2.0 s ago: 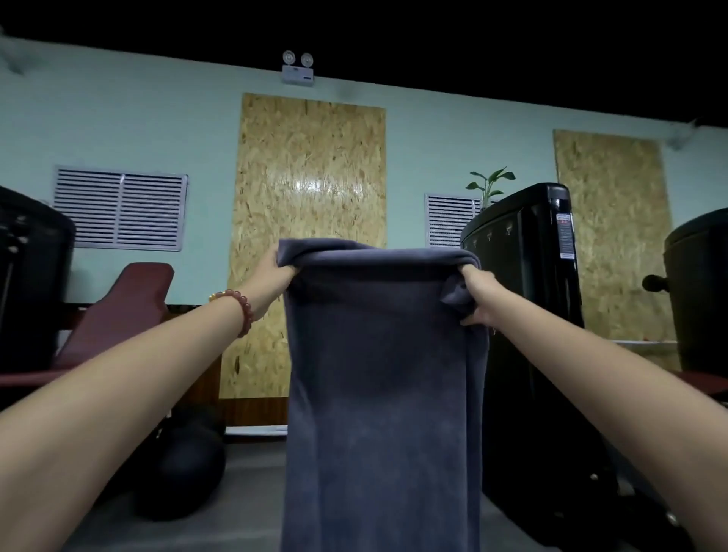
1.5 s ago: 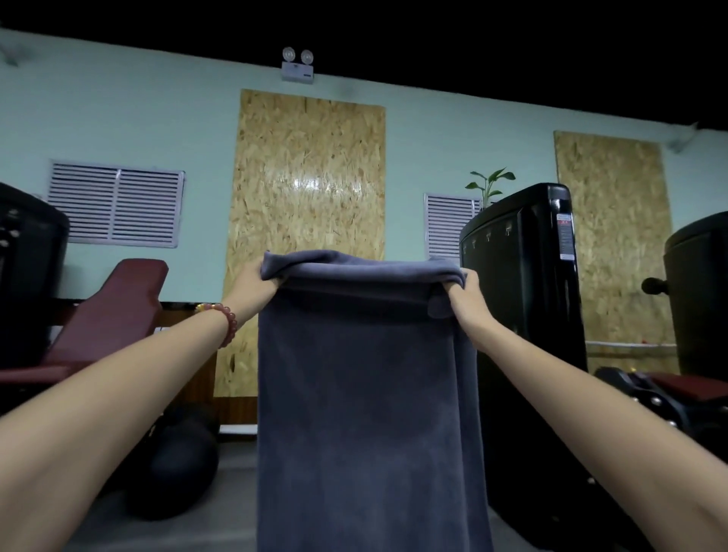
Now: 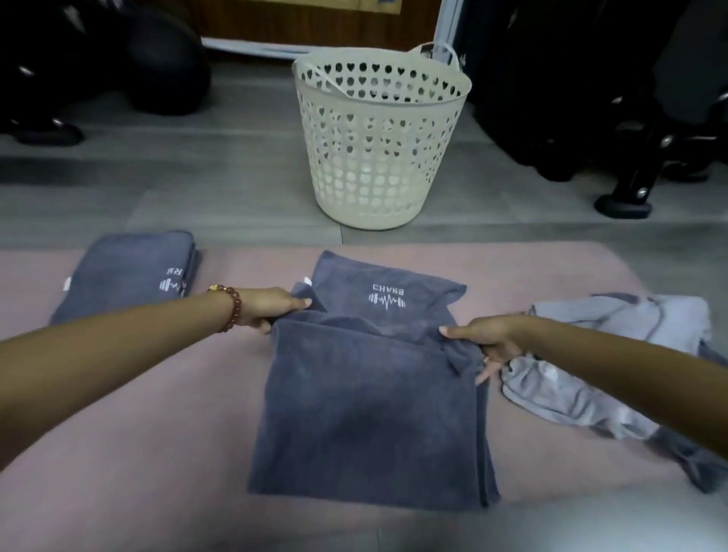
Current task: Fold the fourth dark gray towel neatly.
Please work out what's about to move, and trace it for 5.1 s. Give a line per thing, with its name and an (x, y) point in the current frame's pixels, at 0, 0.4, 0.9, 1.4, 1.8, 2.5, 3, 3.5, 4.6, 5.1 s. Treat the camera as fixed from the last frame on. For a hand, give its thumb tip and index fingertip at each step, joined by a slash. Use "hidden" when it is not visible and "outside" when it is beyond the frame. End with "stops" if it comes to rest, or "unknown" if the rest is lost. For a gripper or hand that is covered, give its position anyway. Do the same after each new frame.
dark gray towel: (375, 387) (381, 351) (382, 351) (366, 406) (364, 410) (365, 384) (369, 397) (368, 374) (376, 343) (383, 28)
left hand: (312, 305)/(295, 323) (330, 319)/(301, 318) (305, 400)/(296, 401) (264, 468)/(252, 465) (287, 322)/(291, 311) (306, 294)/(301, 287) (298, 293)/(294, 301) (310, 279)/(312, 280) (297, 227)/(296, 222) outside
right hand: (427, 336)/(440, 357) (433, 314)/(471, 309) (463, 407)/(471, 410) (474, 508)/(478, 506) (452, 331)/(459, 318) (454, 304)/(464, 304) (474, 341)/(473, 344) (471, 310)/(473, 313) (493, 260)/(491, 255) outside

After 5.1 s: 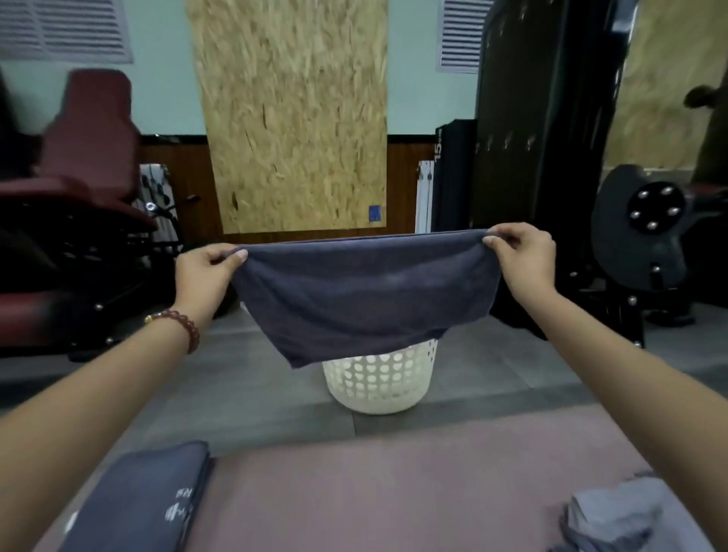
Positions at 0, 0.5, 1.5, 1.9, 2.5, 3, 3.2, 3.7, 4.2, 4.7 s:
dark gray towel: (366, 294) (366, 348) (395, 375) (390, 539) outside outside outside outside outside outside
left hand: (241, 251)/(244, 245) (224, 190)/(223, 189) (252, 294)/(259, 284) (262, 382)/(266, 376) (289, 462)/(289, 460) (330, 489)/(331, 463) (333, 490)/(330, 462) outside outside outside
right hand: (492, 234)/(489, 228) (499, 197)/(495, 194) (522, 285)/(524, 281) (490, 373)/(487, 374) (440, 434)/(434, 436) (400, 479)/(399, 453) (406, 460)/(414, 441) outside outside outside

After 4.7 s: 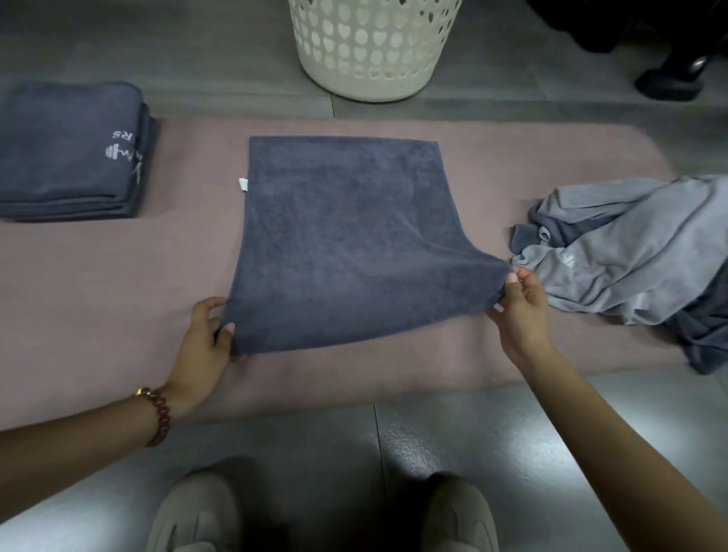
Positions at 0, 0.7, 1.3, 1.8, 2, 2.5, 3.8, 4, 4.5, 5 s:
left hand: (226, 320)/(224, 300) (229, 324)/(229, 305) (229, 327)/(228, 309) (228, 326)/(227, 308) (228, 327)/(228, 309) (223, 329)/(220, 310) (238, 336)/(234, 347) (235, 348)/(215, 336) (222, 362)/(255, 333) (245, 339)/(231, 335)
right hand: (509, 274)/(501, 270) (474, 295)/(481, 301) (495, 331)/(475, 321) (488, 311)/(481, 294) (487, 315)/(487, 301) (492, 320)/(487, 328) (497, 321)/(502, 315) (498, 338)/(479, 327) (482, 341)/(474, 310) (487, 339)/(481, 340)

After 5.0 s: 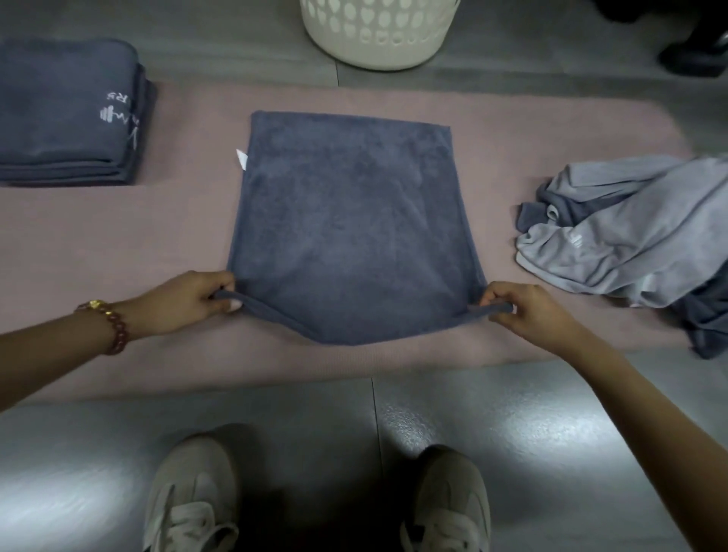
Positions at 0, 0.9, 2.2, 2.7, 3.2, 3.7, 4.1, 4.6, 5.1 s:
dark gray towel: (355, 225) (356, 233) (353, 221) (351, 221) (351, 235) (352, 248) stops
left hand: (242, 308)/(229, 303) (245, 170)/(243, 175) (245, 172)/(237, 202) (244, 248)/(236, 249) (232, 254)/(222, 239) (326, 283)/(331, 256) (269, 265)/(256, 228) (286, 211)/(280, 183) (299, 261)/(303, 236)
right hand: (487, 316)/(481, 316) (463, 193)/(461, 203) (479, 207)/(478, 210) (466, 246)/(489, 234) (477, 251)/(486, 230) (382, 273)/(387, 241) (449, 270)/(473, 240) (422, 210)/(431, 188) (457, 282)/(487, 280)

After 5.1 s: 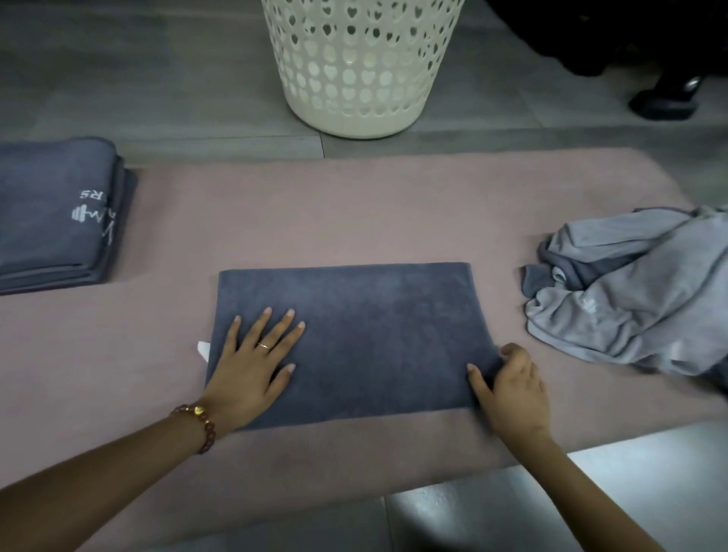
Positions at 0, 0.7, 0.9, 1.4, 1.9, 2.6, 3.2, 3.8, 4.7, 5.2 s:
dark gray towel: (350, 341) (344, 333) (350, 335) (304, 332) (296, 335) (292, 338) (298, 349) (298, 334) (302, 335) (309, 338)
left hand: (292, 359)/(296, 325) (293, 364)/(297, 324) (298, 366)/(301, 322) (237, 288)/(267, 301) (238, 317)/(215, 293) (212, 346)/(204, 349) (281, 327)/(275, 275) (259, 380)/(228, 324) (258, 368)/(219, 321) (251, 363)/(243, 299)
right hand: (470, 366)/(501, 359) (477, 372)/(483, 318) (479, 358)/(450, 329) (236, 448)/(229, 364) (302, 395)/(305, 347) (308, 391)/(309, 334) (289, 314)/(298, 268) (294, 388)/(304, 331) (323, 354)/(316, 318) (326, 348)/(299, 311)

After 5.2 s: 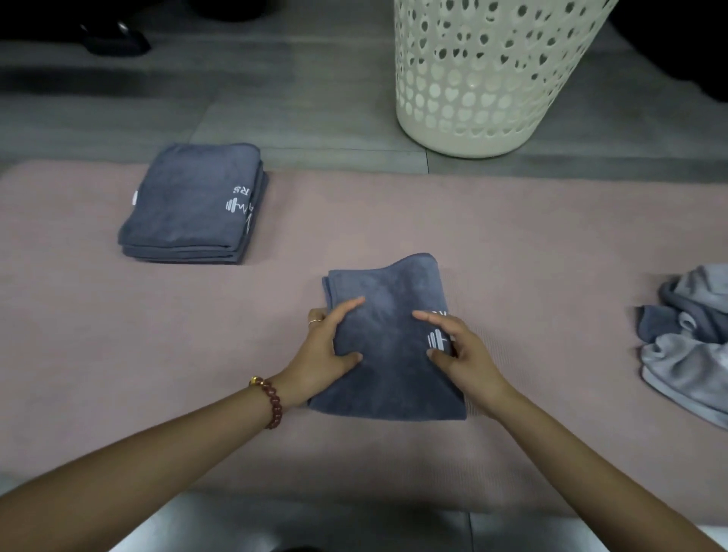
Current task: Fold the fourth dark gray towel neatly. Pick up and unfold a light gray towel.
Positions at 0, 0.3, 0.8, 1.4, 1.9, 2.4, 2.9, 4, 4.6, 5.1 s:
dark gray towel: (389, 341) (349, 218) (323, 236) (287, 221) stops
light gray towel: (692, 359) (692, 359) (692, 359) (692, 359) outside outside (524, 231) (632, 314) (577, 289) (580, 294)
left hand: (359, 352)/(362, 293) (309, 217)/(306, 169) (302, 247)/(299, 236) (410, 291)/(414, 273) (582, 322)/(585, 306) (579, 318)/(567, 260) (418, 192)/(428, 172) (545, 375)/(528, 330) (426, 262)/(443, 254) (444, 285)/(462, 261)
right hand: (428, 352)/(411, 312) (389, 219)/(383, 179) (349, 232)/(341, 216) (531, 328)/(522, 299) outside (553, 376)/(533, 356) (535, 323)/(566, 262) (640, 236)/(628, 229) (509, 371)/(492, 328) (478, 347)/(480, 308)

